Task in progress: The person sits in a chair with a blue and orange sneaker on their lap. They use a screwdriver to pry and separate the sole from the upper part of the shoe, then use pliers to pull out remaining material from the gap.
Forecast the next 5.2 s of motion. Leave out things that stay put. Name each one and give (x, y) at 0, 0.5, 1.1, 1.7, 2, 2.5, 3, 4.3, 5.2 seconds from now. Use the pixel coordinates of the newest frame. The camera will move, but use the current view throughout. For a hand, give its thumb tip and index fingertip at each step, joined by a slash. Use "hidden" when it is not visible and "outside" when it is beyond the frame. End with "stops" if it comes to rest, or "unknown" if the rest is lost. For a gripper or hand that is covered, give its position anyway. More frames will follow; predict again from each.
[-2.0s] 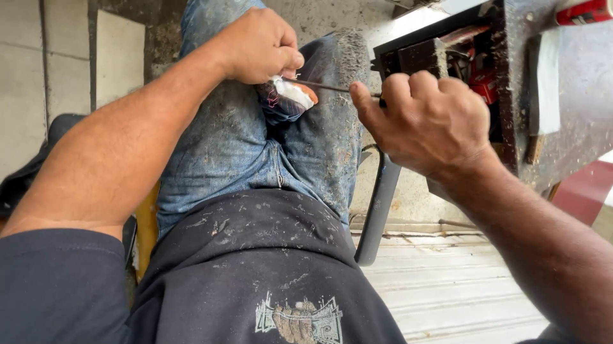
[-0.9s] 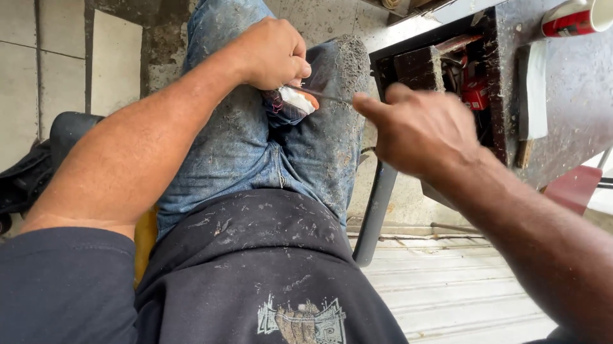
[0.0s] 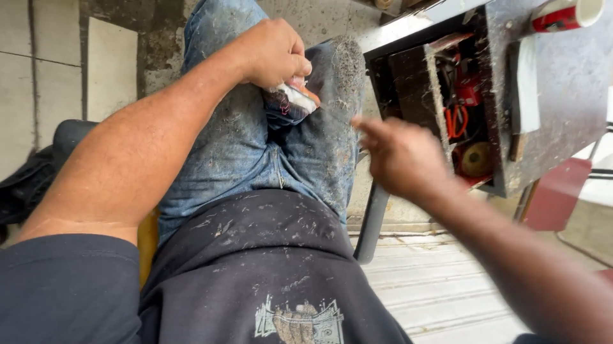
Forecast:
blue sneaker with orange sole: (291, 101) (289, 101) (292, 101) (305, 95) (308, 96) (319, 89) (317, 91) (305, 91) (318, 93)
screwdriver with black and yellow handle: (356, 126) (355, 92) (351, 96) (321, 179) (321, 179) (321, 179) (321, 179) (385, 177) (387, 144)
left hand: (307, 69)/(292, 79) (307, 70)/(295, 79) (308, 70)/(295, 79) (302, 24)/(304, 52) (268, 77)/(296, 74) (325, 71)/(315, 74) (327, 64)/(310, 76) (341, 98)/(338, 75) (366, 96)/(355, 78)
right hand: (374, 134)/(351, 116) (356, 106)/(355, 88) (349, 93)/(377, 110) (342, 245)/(328, 236) (388, 259)/(372, 280) (341, 87)/(342, 70) (330, 66)/(325, 72) (382, 191)/(381, 179) (390, 168)/(388, 149)

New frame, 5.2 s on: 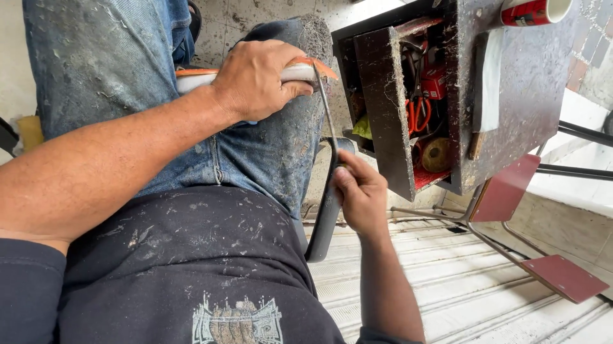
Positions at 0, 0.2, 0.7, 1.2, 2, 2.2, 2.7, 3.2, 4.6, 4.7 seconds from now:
blue sneaker with orange sole: (254, 84) (252, 84) (249, 74) (252, 77) (271, 66) (270, 59) (290, 71) (295, 76) (249, 60) (246, 59)
screwdriver with black and yellow handle: (335, 148) (357, 140) (349, 117) (309, 170) (257, 185) stops
short knife with wooden handle: (475, 144) (475, 144) (475, 144) (475, 144) (484, 147) (503, 174) (364, 129) (359, 133) (367, 107) (369, 101)
left hand: (313, 90)/(301, 67) (311, 88)/(299, 68) (294, 72)/(277, 52) (291, 74)/(275, 53) (326, 98)/(316, 93) (331, 91)/(311, 90) (333, 100)/(317, 101) (334, 110)/(308, 94) (322, 80)/(300, 73) (322, 78)/(299, 72)
right hand: (340, 173)/(340, 151) (363, 161)/(358, 143) (353, 144)/(347, 119) (303, 182)/(301, 162) (481, 155)/(488, 145) (481, 190)/(500, 173) (358, 137)/(363, 112) (353, 144)/(351, 126) (359, 84)/(348, 87) (360, 79)/(350, 84)

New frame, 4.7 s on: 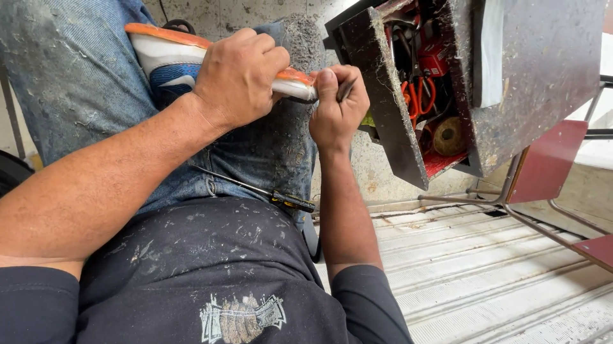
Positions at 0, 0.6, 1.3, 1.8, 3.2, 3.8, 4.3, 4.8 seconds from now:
blue sneaker with orange sole: (206, 69) (204, 55) (245, 73) (238, 69) (223, 69) (221, 70) (221, 73) (207, 73)
short knife with wooden handle: (343, 92) (369, 99) (357, 103) (348, 99) (333, 100) (327, 99) (346, 87) (326, 99)
left hand: (294, 75)/(268, 73) (334, 82)/(306, 78) (321, 72)/(314, 76) (320, 72)/(312, 74) (319, 83)/(307, 68) (317, 81)/(307, 71) (309, 73)/(302, 75) (303, 85)/(304, 82)
right hand: (327, 70)/(320, 77) (344, 108)/(359, 92) (322, 106)/(343, 111) (315, 104)/(344, 107) (304, 110)/(344, 75) (297, 109)/(339, 72) (313, 86)/(327, 59) (310, 76)/(306, 79)

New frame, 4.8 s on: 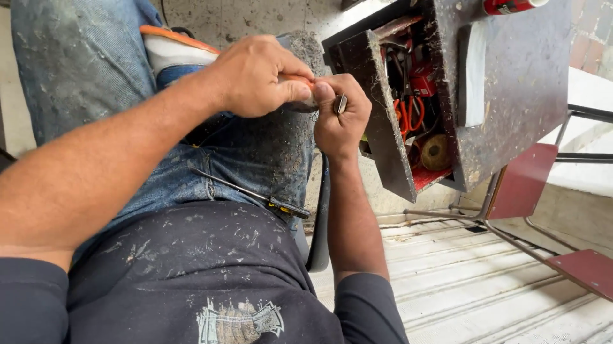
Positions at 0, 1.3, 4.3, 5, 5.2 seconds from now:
blue sneaker with orange sole: (220, 76) (230, 78) hidden (210, 63) (210, 67)
short knife with wooden handle: (340, 104) (494, 136) (471, 148) stops
pliers with orange and black handles: hidden hidden (469, 150) (262, 163) (255, 164)
left hand: (309, 93)/(309, 91) (338, 99)/(318, 88) unknown
right hand: (318, 85)/(313, 88) (482, 146)/(494, 140) (465, 168)/(467, 165) (264, 205)/(249, 176) (266, 208)/(245, 179)

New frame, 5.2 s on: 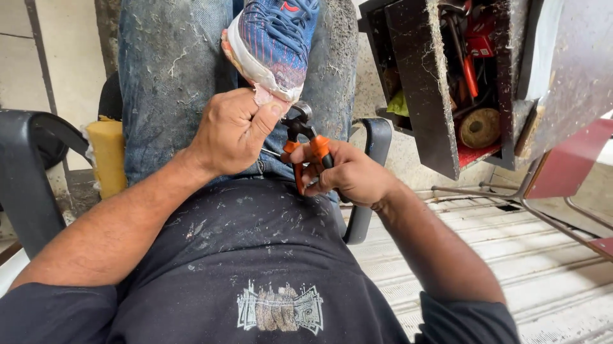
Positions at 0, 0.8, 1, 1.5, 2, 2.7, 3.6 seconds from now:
blue sneaker with orange sole: (271, 43) (270, 46) (246, 30) (202, 20) (240, 47) (258, 77) (225, 28)
pliers with orange and black handles: (306, 145) (328, 141) (326, 134) (270, 110) (298, 142) (326, 151) (259, 107)
left hand: (276, 103)/(263, 128) (268, 123)/(257, 125) (274, 121)/(258, 61) (195, 70)/(171, 44) (249, 93)/(233, 80) (275, 121)/(277, 120) (207, 47)/(174, 12)
right hand: (318, 190)/(296, 161) (335, 173)/(334, 160) (346, 165)/(348, 147) (277, 123)/(272, 116) (303, 166)/(288, 157) (336, 172)/(332, 166) (261, 123)/(257, 119)

